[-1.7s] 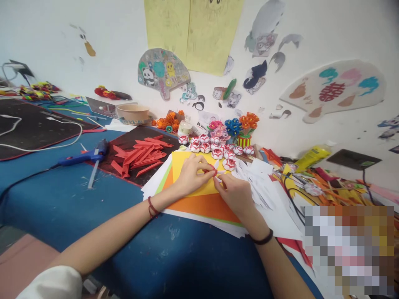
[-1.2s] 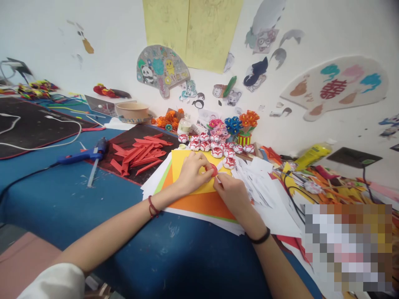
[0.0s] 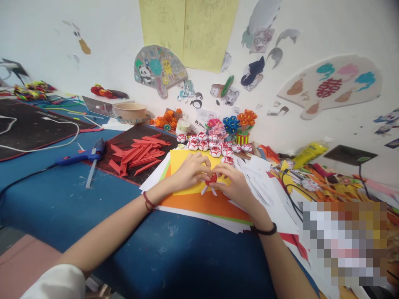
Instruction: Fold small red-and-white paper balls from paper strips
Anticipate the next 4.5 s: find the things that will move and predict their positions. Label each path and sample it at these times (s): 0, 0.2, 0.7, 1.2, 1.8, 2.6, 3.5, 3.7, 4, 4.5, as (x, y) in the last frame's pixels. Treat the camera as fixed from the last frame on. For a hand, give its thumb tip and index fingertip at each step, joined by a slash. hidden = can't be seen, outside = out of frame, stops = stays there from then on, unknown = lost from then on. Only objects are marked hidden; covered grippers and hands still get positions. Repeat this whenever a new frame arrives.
left hand: (212, 177)/(210, 180) (210, 176)/(209, 182) (212, 179)/(209, 181) (213, 177)/(215, 175) (210, 181)/(214, 181) (213, 187)/(212, 180) (211, 186)/(210, 186) (211, 184)/(210, 181) (212, 184)/(212, 178) (213, 179)/(211, 180)
right hand: (209, 182)/(210, 175) (209, 185)/(213, 180) (211, 187)/(211, 183) (212, 184)/(213, 184) (211, 185)/(215, 186) (214, 184)/(214, 186) (211, 185)/(214, 184) (210, 182)/(213, 178) (211, 186)/(223, 188) (214, 186)/(220, 191)

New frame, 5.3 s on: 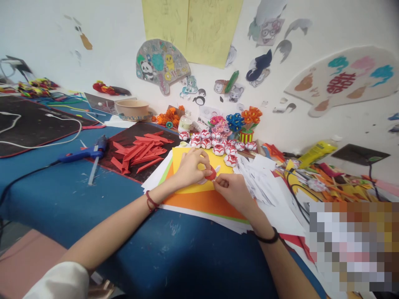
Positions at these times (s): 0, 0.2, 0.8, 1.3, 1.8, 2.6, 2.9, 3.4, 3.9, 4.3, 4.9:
unfinished red-and-white woven paper ball: (211, 174) (212, 174) (212, 175) (207, 177) (208, 176) (210, 175) (212, 174) (216, 164) (219, 163) (220, 161) (221, 173)
left hand: (212, 172)/(210, 173) (214, 172)/(211, 173) (211, 171)/(209, 175) (209, 173)/(209, 176) (211, 173)/(210, 176) (209, 170)/(209, 173) (212, 174)/(211, 166) (219, 173)/(213, 159) (216, 169)/(212, 166) (216, 168)/(214, 165) (215, 176)/(215, 174)
right hand: (217, 184)/(222, 191) (218, 184)/(220, 191) (216, 187)/(218, 192) (215, 181)/(222, 183) (215, 181)/(217, 185) (219, 183)/(220, 188) (220, 183)/(222, 188) (222, 176)/(223, 184) (223, 174)/(223, 183) (224, 172)/(223, 181) (231, 169)/(229, 173)

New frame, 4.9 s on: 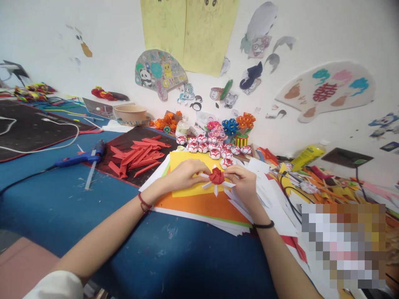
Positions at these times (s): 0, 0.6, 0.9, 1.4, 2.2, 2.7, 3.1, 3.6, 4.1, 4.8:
left hand: (210, 179)/(211, 177) (209, 178)/(204, 181) (207, 183)/(208, 185) (210, 186)/(208, 190) (211, 185)/(207, 189) (212, 186)/(208, 190) (212, 188)/(209, 192) (216, 186)/(208, 187) (212, 183)/(206, 184) (213, 185)/(208, 187)
right hand: (226, 172)/(224, 176) (215, 175)/(219, 177) (220, 174)/(221, 178) (223, 176)/(224, 180) (216, 179)/(221, 166) (215, 181)/(218, 165) (218, 183)/(217, 166) (220, 183)/(219, 161) (219, 180)/(220, 167) (217, 177)/(219, 181)

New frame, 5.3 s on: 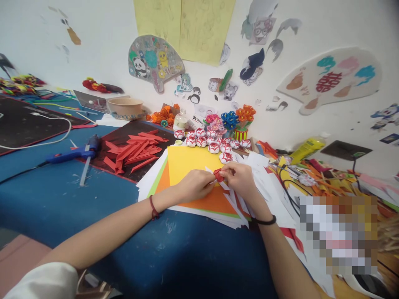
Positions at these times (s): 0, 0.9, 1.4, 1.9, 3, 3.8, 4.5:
unfinished red-and-white woven paper ball: (218, 174) (218, 173) (213, 174) (213, 175) (213, 170) (214, 169) (212, 166)
left hand: (213, 182)/(208, 187) (214, 181)/(209, 184) (213, 181)/(212, 168) (213, 180)/(212, 171) (212, 175)/(209, 166) (211, 174)/(210, 166) (209, 171)/(209, 162)
right hand: (221, 171)/(222, 174) (218, 178)/(219, 161) (214, 175)/(213, 157) (222, 175)/(215, 157) (213, 175)/(216, 164) (211, 173)/(212, 164) (213, 170)/(217, 157)

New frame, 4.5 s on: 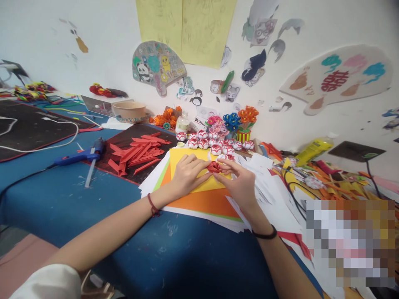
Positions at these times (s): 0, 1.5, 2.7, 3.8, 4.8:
right hand: (214, 172)/(219, 160) (218, 177)/(216, 167) (219, 173)/(218, 158) stops

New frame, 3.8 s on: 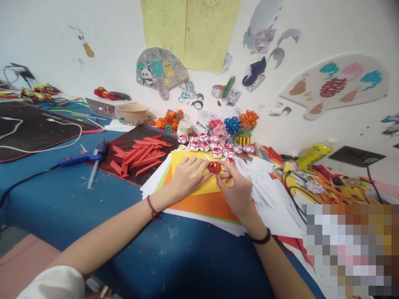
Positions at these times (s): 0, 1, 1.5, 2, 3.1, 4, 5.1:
right hand: (222, 176)/(218, 162) (222, 175)/(219, 163) (219, 176)/(218, 161) (221, 176)/(218, 159) (223, 174)/(221, 177) (222, 175)/(221, 182) (222, 173)/(221, 179)

